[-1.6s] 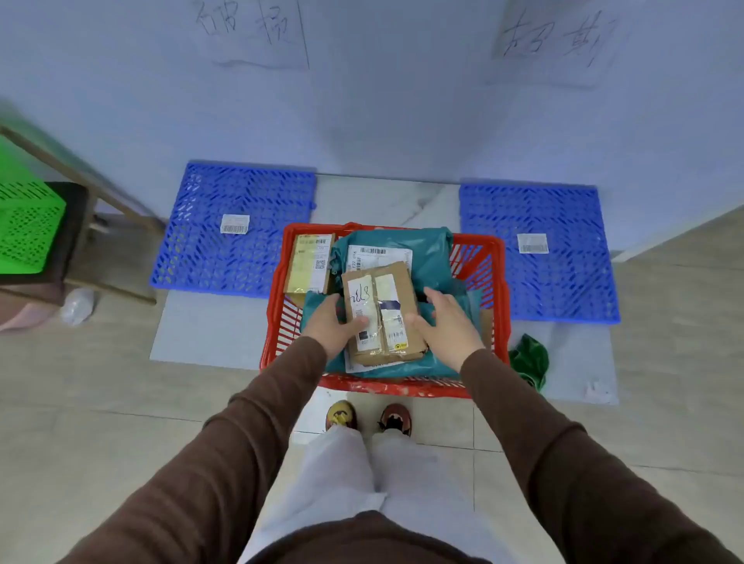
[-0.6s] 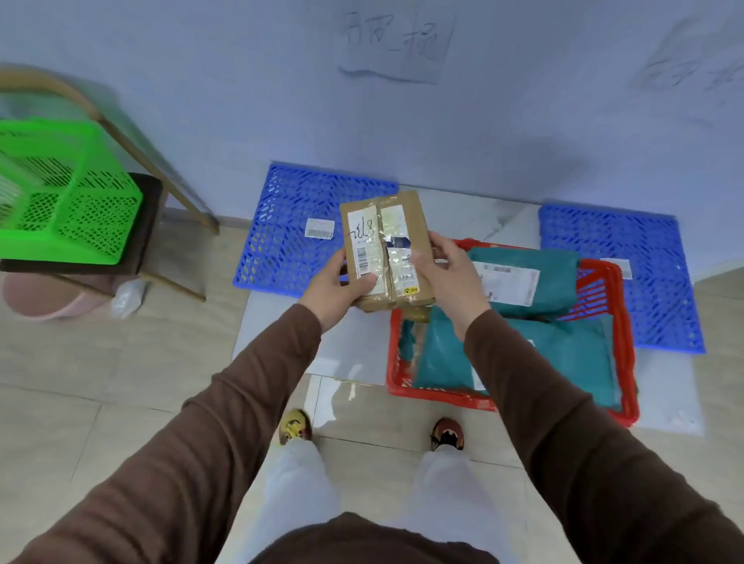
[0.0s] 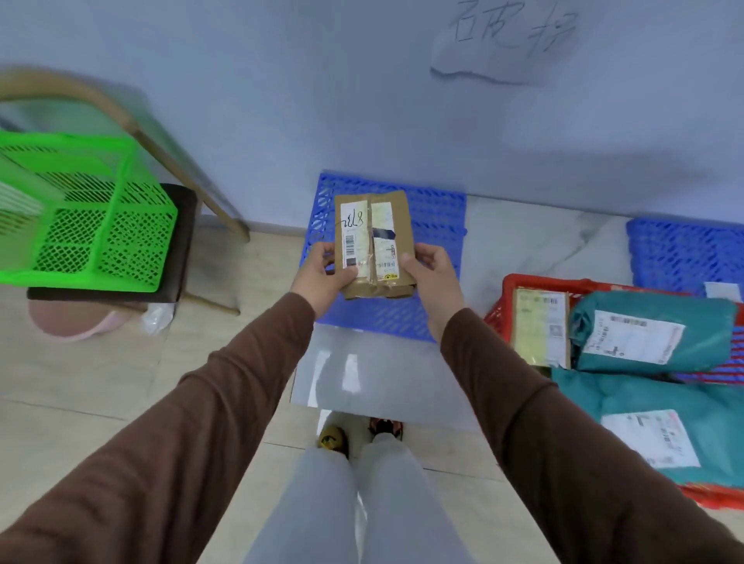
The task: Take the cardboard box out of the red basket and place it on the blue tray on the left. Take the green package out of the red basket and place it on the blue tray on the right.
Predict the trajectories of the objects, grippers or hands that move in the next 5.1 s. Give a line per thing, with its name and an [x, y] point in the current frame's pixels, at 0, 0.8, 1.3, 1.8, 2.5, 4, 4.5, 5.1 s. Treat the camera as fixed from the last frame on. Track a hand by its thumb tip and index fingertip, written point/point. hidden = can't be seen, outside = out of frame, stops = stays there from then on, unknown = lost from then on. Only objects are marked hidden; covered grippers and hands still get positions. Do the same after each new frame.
small cardboard box with two white labels and handwriting: [374, 243] [335, 191] stops
small green mailer package: [651, 333] [651, 333] [651, 333] [651, 333] [651, 333] [728, 326] outside outside
left hand: [354, 270]/[343, 253] [312, 209]/[312, 186] [314, 206]/[301, 182] [394, 236]/[386, 208] [607, 361]/[593, 331] [699, 359]/[690, 348] outside [712, 256]/[694, 238]
right hand: [403, 257]/[411, 251] [350, 213]/[359, 200] [357, 210]/[373, 199] [436, 235]/[458, 212] [683, 372]/[688, 348] outside outside [722, 267]/[711, 263]

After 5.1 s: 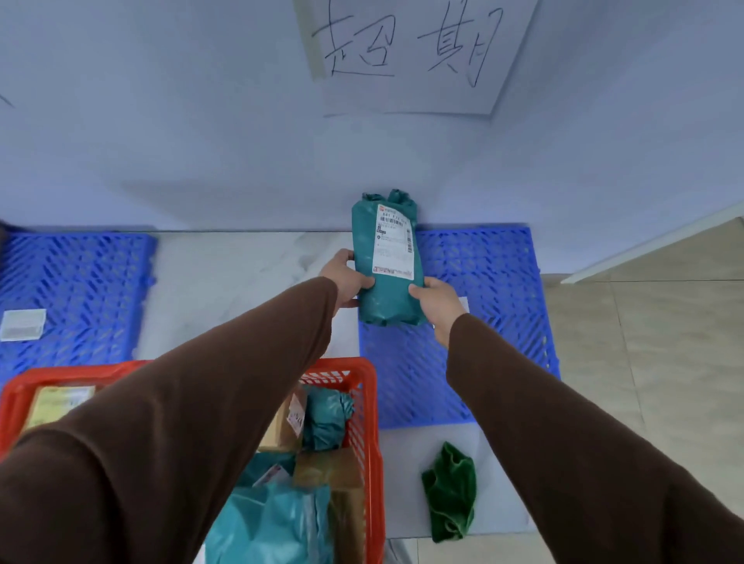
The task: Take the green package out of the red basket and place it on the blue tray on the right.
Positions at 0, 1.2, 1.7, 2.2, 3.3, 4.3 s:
large green mailer package: [267, 523] [267, 523] [267, 523] [222, 508] [320, 378] [466, 316]
left hand: [372, 284]/[364, 261] [347, 294]/[331, 268] [114, 541]/[118, 476] outside/[47, 518] [89, 518]/[154, 470] [482, 344]/[445, 312]
right hand: [410, 289]/[409, 283] [373, 295]/[392, 273] [227, 513]/[267, 445] outside/[292, 498] [337, 507]/[454, 458] [505, 319]/[501, 306]

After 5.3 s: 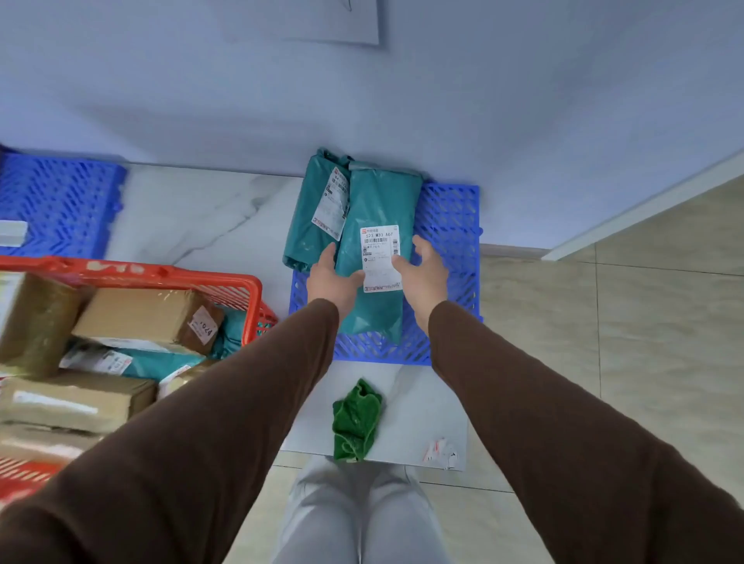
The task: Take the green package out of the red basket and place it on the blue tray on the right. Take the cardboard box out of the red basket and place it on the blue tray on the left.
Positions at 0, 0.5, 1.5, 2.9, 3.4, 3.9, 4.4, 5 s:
large green mailer package: [379, 250] [390, 237] stops
small cardboard box with large yellow-white label: [29, 322] [29, 322] [29, 322] [24, 311] outside outside outside outside
left hand: [363, 270]/[330, 244] [240, 286]/[211, 255] [73, 327]/[86, 310] outside outside outside outside outside
right hand: [391, 256]/[412, 238] [254, 265]/[268, 235] [166, 320]/[180, 309] outside/[61, 318] outside outside outside outside/[1, 174]

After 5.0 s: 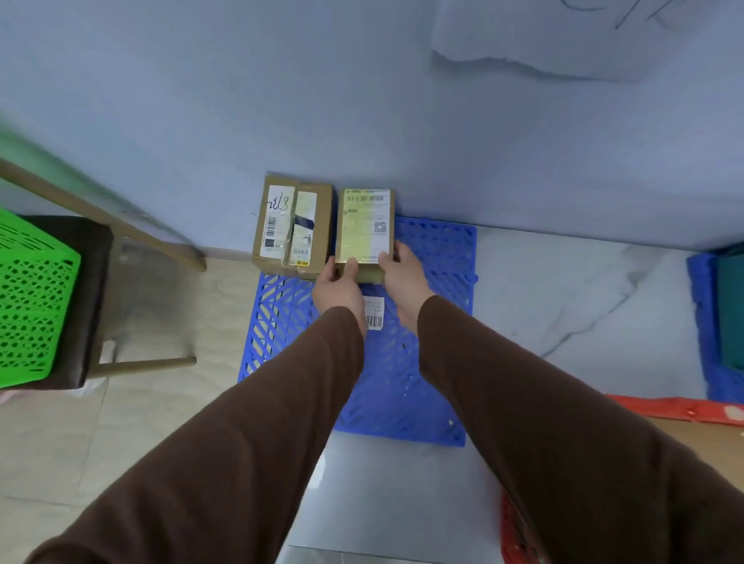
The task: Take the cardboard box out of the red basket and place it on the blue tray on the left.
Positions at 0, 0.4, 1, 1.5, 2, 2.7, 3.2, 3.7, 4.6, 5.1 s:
flat cardboard box with torn taped seam: outside outside outside outside outside outside [725, 550] [373, 408] [309, 317] [303, 317]
left hand: [354, 260]/[335, 259] [347, 260]/[340, 273] [509, 416]/[492, 387] outside outside/[633, 563] outside [645, 534]/[574, 459] [286, 397]/[269, 367] [250, 314]/[248, 293] [250, 317]/[230, 278]
right hand: [380, 256]/[379, 245] [377, 260]/[386, 247] [578, 421]/[581, 370] outside outside outside outside [471, 410]/[485, 417] [364, 325]/[368, 306] [359, 344]/[378, 312]

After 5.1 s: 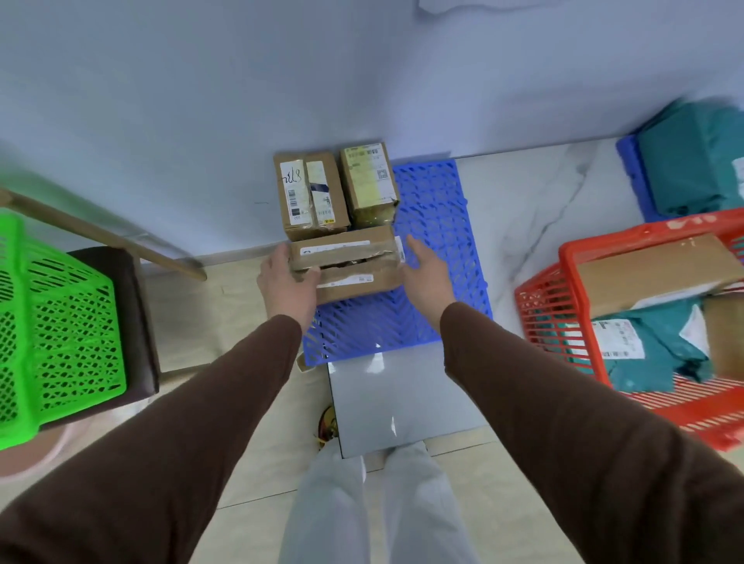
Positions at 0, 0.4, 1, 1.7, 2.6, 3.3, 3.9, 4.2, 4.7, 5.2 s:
long plain cardboard box: [657, 274] [657, 274] [657, 274] [650, 279] [679, 248] [377, 336] [363, 314] [363, 316] [345, 320] [345, 320]
left hand: [314, 267]/[283, 243] [522, 271]/[489, 232] outside/[702, 306] [631, 290]/[595, 288] [667, 297]/[625, 284] [326, 377]/[303, 359] [319, 346]/[299, 329] [325, 337]/[285, 316] [540, 319]/[494, 268] outside/[724, 295]
right hand: [405, 263]/[410, 237] [583, 269]/[586, 232] outside outside/[733, 265] outside [451, 332]/[458, 319] [430, 313]/[432, 301] [432, 310]/[446, 288] [568, 321]/[583, 285] outside

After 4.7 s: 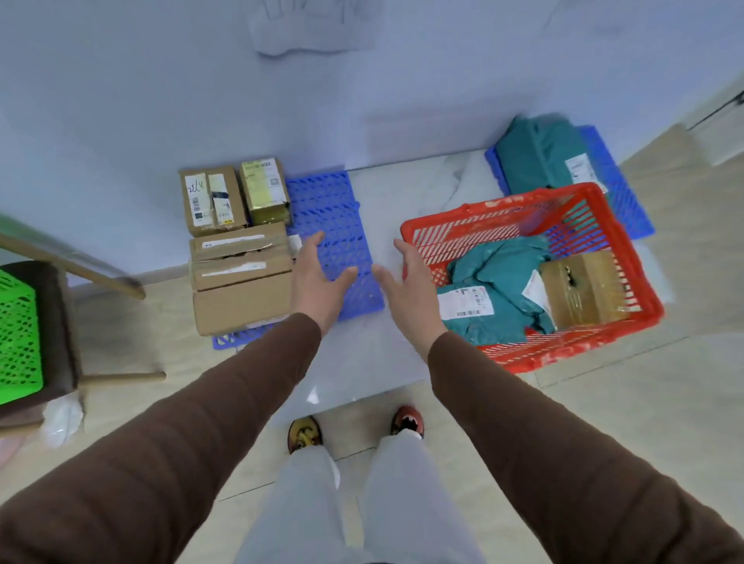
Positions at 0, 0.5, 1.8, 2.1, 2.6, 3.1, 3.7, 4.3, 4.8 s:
tape-wrapped cardboard box with small yellow label: [584, 290] [584, 290] [562, 286] [552, 263] [467, 193] [350, 159] [322, 185] [310, 177] [310, 178]
left hand: [357, 266]/[326, 233] [553, 270]/[519, 249] [578, 283]/[559, 279] [575, 259]/[547, 258] [497, 200]/[439, 195] [336, 145]/[322, 166] [321, 187]/[315, 215] [309, 192]/[320, 205] [397, 171]/[372, 172]
right hand: [376, 266]/[394, 242] [590, 266]/[592, 253] [617, 274]/[598, 266] [602, 263]/[586, 244] [511, 198]/[505, 186] [375, 166]/[379, 159] [337, 187]/[339, 185] [330, 182]/[340, 177] [425, 161]/[432, 150]

